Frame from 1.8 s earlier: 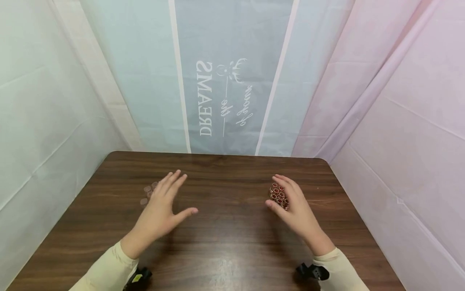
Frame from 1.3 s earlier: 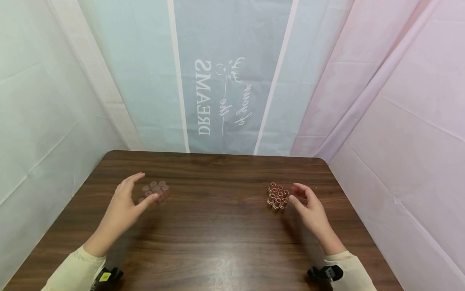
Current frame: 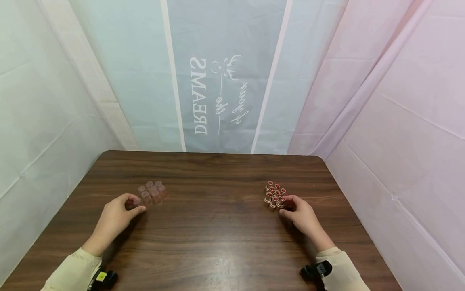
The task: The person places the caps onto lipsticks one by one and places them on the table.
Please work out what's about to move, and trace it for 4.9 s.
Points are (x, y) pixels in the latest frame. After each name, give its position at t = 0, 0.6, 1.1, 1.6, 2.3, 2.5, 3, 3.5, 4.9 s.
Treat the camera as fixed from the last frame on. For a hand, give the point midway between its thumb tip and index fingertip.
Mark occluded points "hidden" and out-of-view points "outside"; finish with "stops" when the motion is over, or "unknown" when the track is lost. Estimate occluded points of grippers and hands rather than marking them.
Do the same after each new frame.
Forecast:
clear pink lipstick cap: (137, 202) (155, 189) (169, 191) (174, 193) (184, 197) (191, 191) (224, 182) (234, 187) (235, 192)
gold lipstick tube: (281, 202) (282, 202) (288, 199) (271, 179) (235, 195) stops
left hand: (142, 206) (160, 193) (176, 196) (180, 198) (190, 202) (197, 197) (228, 188) (237, 193) (239, 198)
right hand: (286, 207) (284, 208) (292, 206) (272, 188) (237, 204) stops

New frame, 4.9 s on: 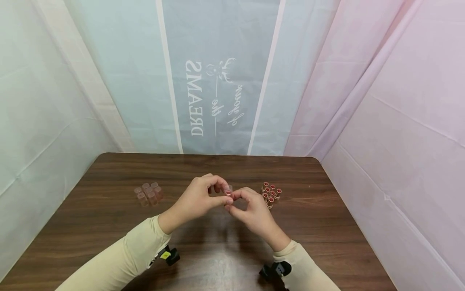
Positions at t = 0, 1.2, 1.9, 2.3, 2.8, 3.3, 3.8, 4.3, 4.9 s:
clear pink lipstick cap: (228, 192) (224, 195) (220, 186) (208, 168) (199, 166) (195, 173) stops
gold lipstick tube: (228, 199) (224, 201) (218, 193) (207, 173) (198, 172) (195, 178) stops
left hand: (234, 198) (228, 203) (185, 187) (153, 172) (132, 178) (133, 195) (137, 196) (139, 195) (142, 196)
right hand: (230, 206) (226, 207) (220, 201) (208, 179) (201, 175) (197, 182) (197, 177) (225, 164) (261, 184)

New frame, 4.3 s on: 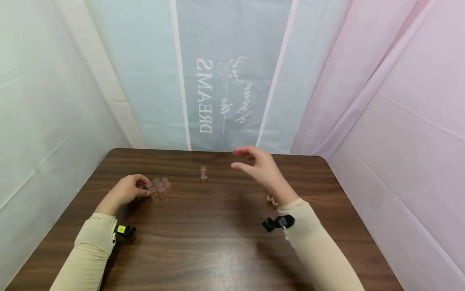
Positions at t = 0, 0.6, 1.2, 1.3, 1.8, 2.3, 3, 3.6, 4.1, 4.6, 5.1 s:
clear pink lipstick cap: (148, 186) (149, 185) (138, 175) (139, 173) (172, 173) (190, 181) (196, 188) (204, 192) (207, 193) (218, 191) (222, 194)
gold lipstick tube: (285, 190) (285, 190) (285, 190) (285, 190) (285, 190) (285, 191) (299, 168) (241, 183) (221, 203) stops
left hand: (150, 190) (153, 191) (142, 181) (143, 178) (178, 178) (196, 188) (202, 194) (209, 200) (212, 200) (222, 196) (225, 202)
right hand: (235, 160) (270, 180) (294, 172) (297, 173) (292, 191) (287, 197) (298, 175) (242, 192) (223, 211) stops

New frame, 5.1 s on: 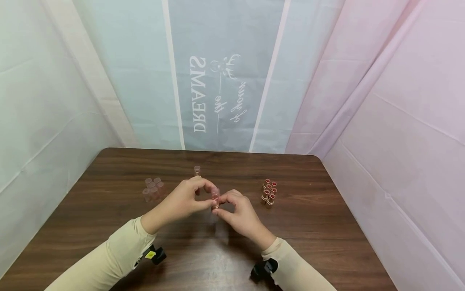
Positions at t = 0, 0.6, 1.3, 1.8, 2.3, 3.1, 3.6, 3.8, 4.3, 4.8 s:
clear pink lipstick cap: (215, 194) (216, 196) (212, 199) (216, 196) (218, 162) (212, 166) (208, 168) stops
gold lipstick tube: (216, 204) (217, 204) (213, 206) (215, 203) (217, 169) (211, 172) (208, 174) stops
left hand: (219, 201) (219, 202) (216, 207) (211, 205) (202, 197) (188, 184) (179, 177) (179, 177) (180, 179) (188, 186)
right hand: (216, 211) (217, 210) (214, 214) (216, 211) (217, 176) (213, 176) (210, 178) (210, 178) (221, 162) (243, 175)

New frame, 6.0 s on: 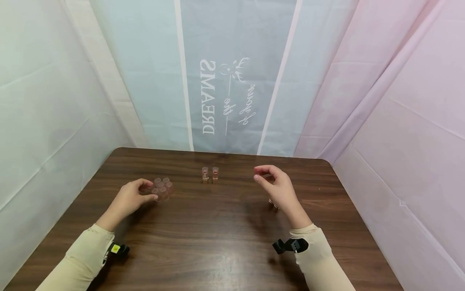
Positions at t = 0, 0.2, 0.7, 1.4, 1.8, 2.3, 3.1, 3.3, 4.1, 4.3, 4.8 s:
clear pink lipstick cap: (155, 192) (155, 192) (152, 189) (181, 178) (188, 182) (195, 186) (193, 187) (192, 187) (192, 188) (192, 189) (195, 190)
gold lipstick tube: (275, 207) (275, 207) (275, 207) (275, 207) (275, 207) (275, 207) (278, 204) (279, 204) (283, 193) (279, 179) (236, 177)
left hand: (156, 192) (159, 195) (155, 192) (182, 180) (194, 187) (200, 191) (198, 193) (198, 192) (197, 192) (198, 193) (201, 195)
right hand: (258, 174) (260, 174) (268, 170) (276, 166) (276, 166) (289, 177) (283, 209) (282, 210) (286, 198) (279, 186) (238, 185)

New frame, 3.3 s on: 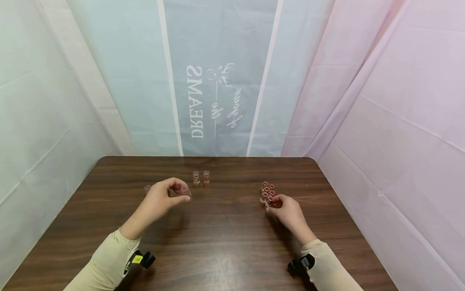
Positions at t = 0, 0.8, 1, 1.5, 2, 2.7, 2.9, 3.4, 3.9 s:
clear pink lipstick cap: (185, 191) (184, 191) (185, 192) (188, 193) (188, 193) (196, 195) (197, 195) (198, 196) (201, 200)
gold lipstick tube: (270, 202) (273, 191) (268, 178) (227, 178) (213, 192) (202, 207) stops
left hand: (190, 196) (190, 196) (190, 196) (193, 198) (194, 196) (200, 198) (202, 201) (203, 202) (206, 205)
right hand: (274, 208) (276, 196) (269, 185) (229, 186) (214, 199) (203, 212) stops

